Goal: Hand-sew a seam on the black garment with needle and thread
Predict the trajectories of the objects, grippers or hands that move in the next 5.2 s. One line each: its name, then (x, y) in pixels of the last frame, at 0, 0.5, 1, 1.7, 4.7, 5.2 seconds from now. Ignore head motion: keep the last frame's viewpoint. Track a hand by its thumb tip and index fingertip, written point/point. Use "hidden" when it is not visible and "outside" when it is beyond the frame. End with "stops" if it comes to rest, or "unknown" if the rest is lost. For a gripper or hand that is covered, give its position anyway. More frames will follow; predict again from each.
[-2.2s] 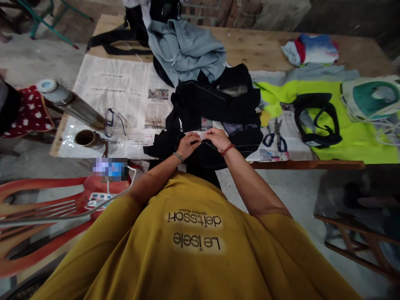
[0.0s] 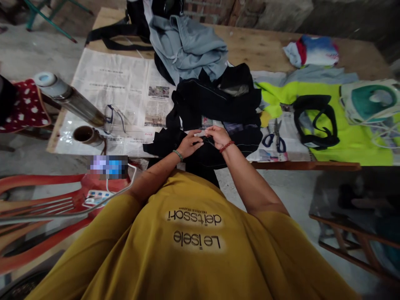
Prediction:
sewing needle with thread: (205, 135) (205, 135) (205, 128) (224, 107) hidden (218, 131)
left hand: (203, 143)/(203, 143) (203, 144)/(202, 145) (202, 145)/(202, 134) (202, 142)/(202, 141) stops
right hand: (205, 131)/(207, 131) (204, 129)/(208, 129) (205, 123)/(207, 123) (227, 114)/(221, 116) unknown

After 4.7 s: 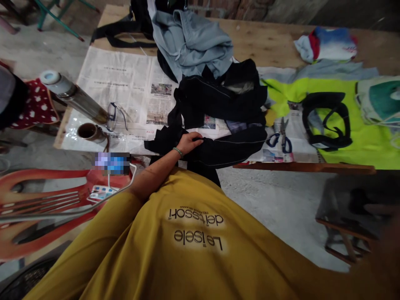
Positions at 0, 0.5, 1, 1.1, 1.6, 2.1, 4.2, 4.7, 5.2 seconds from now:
sewing needle with thread: hidden (219, 130) (370, 134) (360, 128) (240, 132) (219, 138) (221, 132) (222, 135) (226, 127)
left hand: (202, 141)/(202, 139) (202, 140)/(202, 139) (202, 140)/(202, 140) (202, 140)/(202, 139) (202, 141)/(202, 140) (214, 136)/(216, 129) unknown

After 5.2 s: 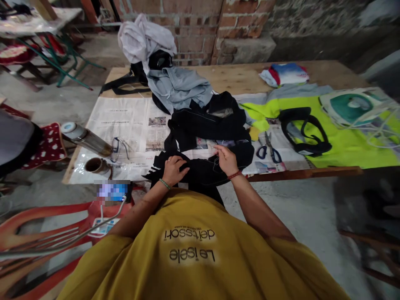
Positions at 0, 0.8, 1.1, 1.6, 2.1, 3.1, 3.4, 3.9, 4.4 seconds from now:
sewing needle with thread: (214, 148) (214, 156) (215, 159) (214, 162) (215, 158) (227, 152) (201, 164) (198, 164) (197, 163)
left hand: (188, 167)/(187, 163) (187, 163)/(188, 164) (190, 163)/(190, 157) (198, 160)/(198, 161) (195, 160)/(198, 157) (194, 160)/(193, 160) stops
right hand: (217, 151)/(213, 148) (215, 158)/(215, 159) (216, 162)/(215, 162) (217, 164)/(213, 164) (214, 161)/(214, 160) (225, 155)/(223, 148) (204, 164)/(202, 167) (201, 166)/(197, 165) (200, 166)/(196, 165)

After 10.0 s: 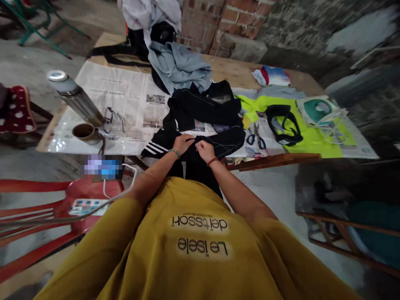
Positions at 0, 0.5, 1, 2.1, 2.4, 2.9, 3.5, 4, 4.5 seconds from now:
sewing needle with thread: (196, 144) (207, 138) (208, 146) (198, 137) stops
right hand: (196, 145)/(196, 149) (208, 137)/(205, 137) (210, 146)/(206, 148) (199, 133)/(201, 135) stops

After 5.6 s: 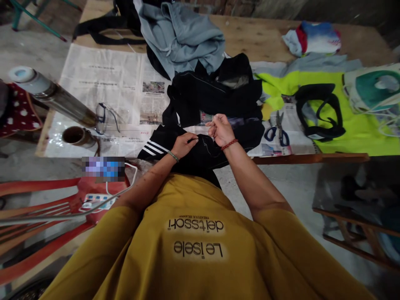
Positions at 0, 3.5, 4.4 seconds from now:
sewing needle with thread: (209, 124) (246, 121) (214, 138)
right hand: (211, 114)/(214, 118) (234, 127)/(229, 125) (214, 138)/(214, 140)

